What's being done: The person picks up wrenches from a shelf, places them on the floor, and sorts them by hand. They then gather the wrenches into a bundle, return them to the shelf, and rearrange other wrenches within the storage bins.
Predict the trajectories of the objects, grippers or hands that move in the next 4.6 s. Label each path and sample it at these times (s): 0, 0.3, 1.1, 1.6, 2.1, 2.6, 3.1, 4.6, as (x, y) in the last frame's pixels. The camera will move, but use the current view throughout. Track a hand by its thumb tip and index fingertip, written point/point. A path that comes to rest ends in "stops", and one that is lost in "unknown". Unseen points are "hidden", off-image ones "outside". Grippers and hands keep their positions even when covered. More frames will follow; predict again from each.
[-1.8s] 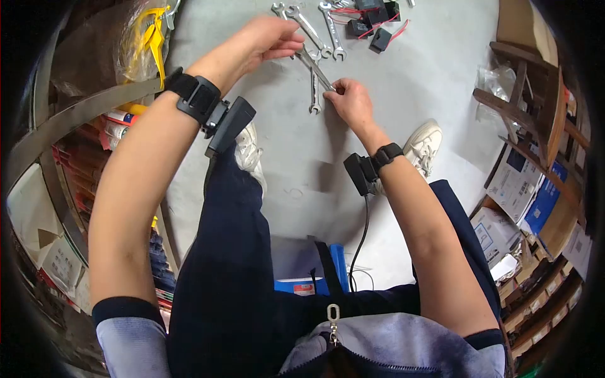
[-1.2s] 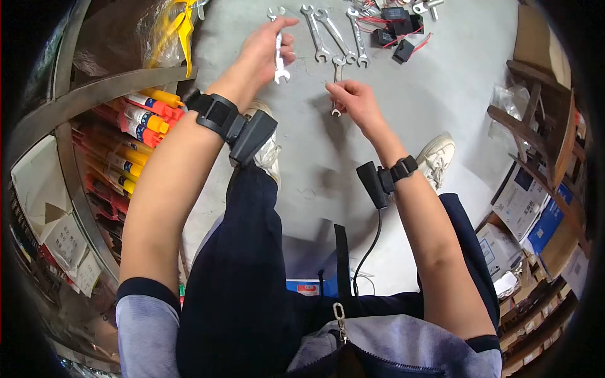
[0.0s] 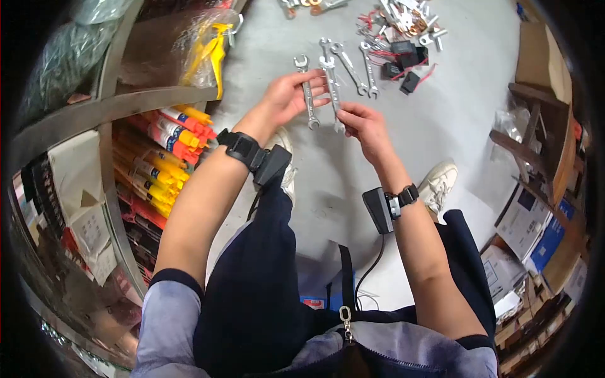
silver open-end wrench: (307, 93) (312, 99) (291, 98) (274, 97) (267, 100) (272, 100) stops
silver open-end wrench: (333, 93) (330, 95) (297, 92) (282, 91) (275, 94) (280, 90) stops
silver open-end wrench: (350, 68) (350, 68) (350, 68) (348, 66) (346, 69) (330, 72) (289, 90) (286, 87)
silver open-end wrench: (328, 57) (328, 57) (328, 57) (328, 57) (328, 57) (328, 57) (328, 57) (298, 75)
left hand: (311, 72)/(327, 73) (316, 76)/(334, 77) (294, 80)/(307, 77) (275, 80)/(292, 74) (267, 82)/(285, 77) (273, 84)/(290, 75) (282, 81)/(292, 74) (281, 81)/(288, 72)
right hand: (341, 114)/(338, 110) (339, 112)/(334, 108) (367, 97)/(368, 95) (358, 90)/(366, 84) (357, 89)/(366, 86) (343, 96)/(339, 95) (306, 115)/(302, 112) (313, 92)/(312, 94)

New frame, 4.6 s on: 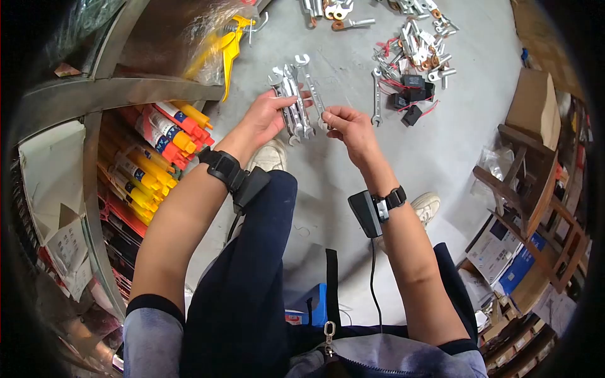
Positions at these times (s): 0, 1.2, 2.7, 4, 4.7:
silver open-end wrench: (285, 112) (299, 100) (303, 126) hidden hidden
silver open-end wrench: (293, 106) (306, 97) (317, 120) hidden hidden
silver open-end wrench: (299, 102) (310, 96) (327, 112) hidden hidden
silver open-end wrench: (313, 92) (316, 90) (337, 102) hidden hidden
silver open-end wrench: (376, 96) (376, 95) (456, 130) hidden hidden
left hand: (297, 96)/(303, 86) (317, 85)/(321, 83) (328, 104)/(343, 85) unknown
right hand: (327, 113)/(324, 115) (379, 115)/(385, 115) (458, 163)/(451, 159) unknown

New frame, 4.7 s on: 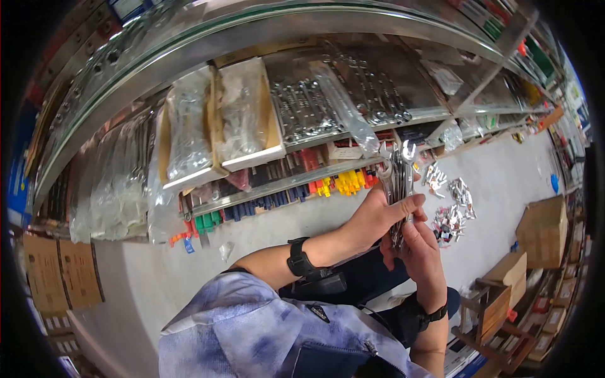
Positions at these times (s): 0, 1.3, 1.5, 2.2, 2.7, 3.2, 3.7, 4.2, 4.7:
silver open-end wrench: (392, 194) (338, 176) (333, 181) (374, 209) (388, 225) (424, 209) (407, 181) (334, 64) hidden
silver open-end wrench: (397, 192) (338, 176) (333, 181) (374, 209) (388, 225) (424, 209) (407, 181) (334, 64) hidden
silver open-end wrench: (401, 190) (339, 176) (336, 179) (375, 208) (388, 225) (424, 209) (407, 181) (334, 64) hidden
silver open-end wrench: (404, 189) (340, 176) (337, 179) (376, 208) (389, 225) (425, 209) (409, 181) (334, 64) hidden
silver open-end wrench: (408, 186) (341, 174) (338, 178) (377, 208) (389, 225) (426, 209) (410, 180) (334, 64) hidden
left hand: (418, 192)/(419, 184) (359, 161)/(367, 173) (343, 157)/(358, 158) (381, 166)/(355, 138) (405, 202)/(378, 151) (284, 161)/(271, 146) (280, 165)/(264, 159) stops
right hand: (409, 222)/(389, 227) (341, 206)/(336, 184) (346, 215)/(337, 204) (379, 224)/(373, 237) (383, 248)/(381, 253) (414, 234)/(414, 234) (396, 209)/(403, 203) (339, 78)/(350, 66) (304, 55)/(302, 44)

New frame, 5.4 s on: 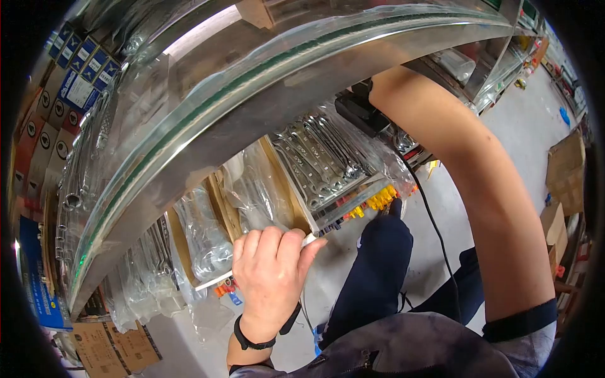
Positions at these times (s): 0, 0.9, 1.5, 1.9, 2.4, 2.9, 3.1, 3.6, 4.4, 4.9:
bunch of chrome ratchet wrenches: (391, 108) (391, 108) (391, 108) (391, 108) (391, 108) (391, 108) (388, 100) (396, 107) (403, 105) (399, 101)
left hand: (316, 246)/(298, 242) (333, 246)/(323, 229) (411, 250)/(419, 226) (453, 223)/(463, 188) (415, 152)/(396, 124) (410, 152)/(397, 127) (414, 154)/(401, 134) (424, 157)/(418, 130) (428, 155)/(426, 130) (425, 148)/(422, 129)
right hand: (285, 90)/(276, 83) (297, 85)/(275, 88) (386, 72)/(376, 62) (500, 204)/(498, 200) (464, 189)/(467, 167) (435, 149)/(439, 125) (436, 144)/(438, 123) (438, 143)/(434, 123) (439, 151)/(439, 133) (445, 143)/(442, 123)

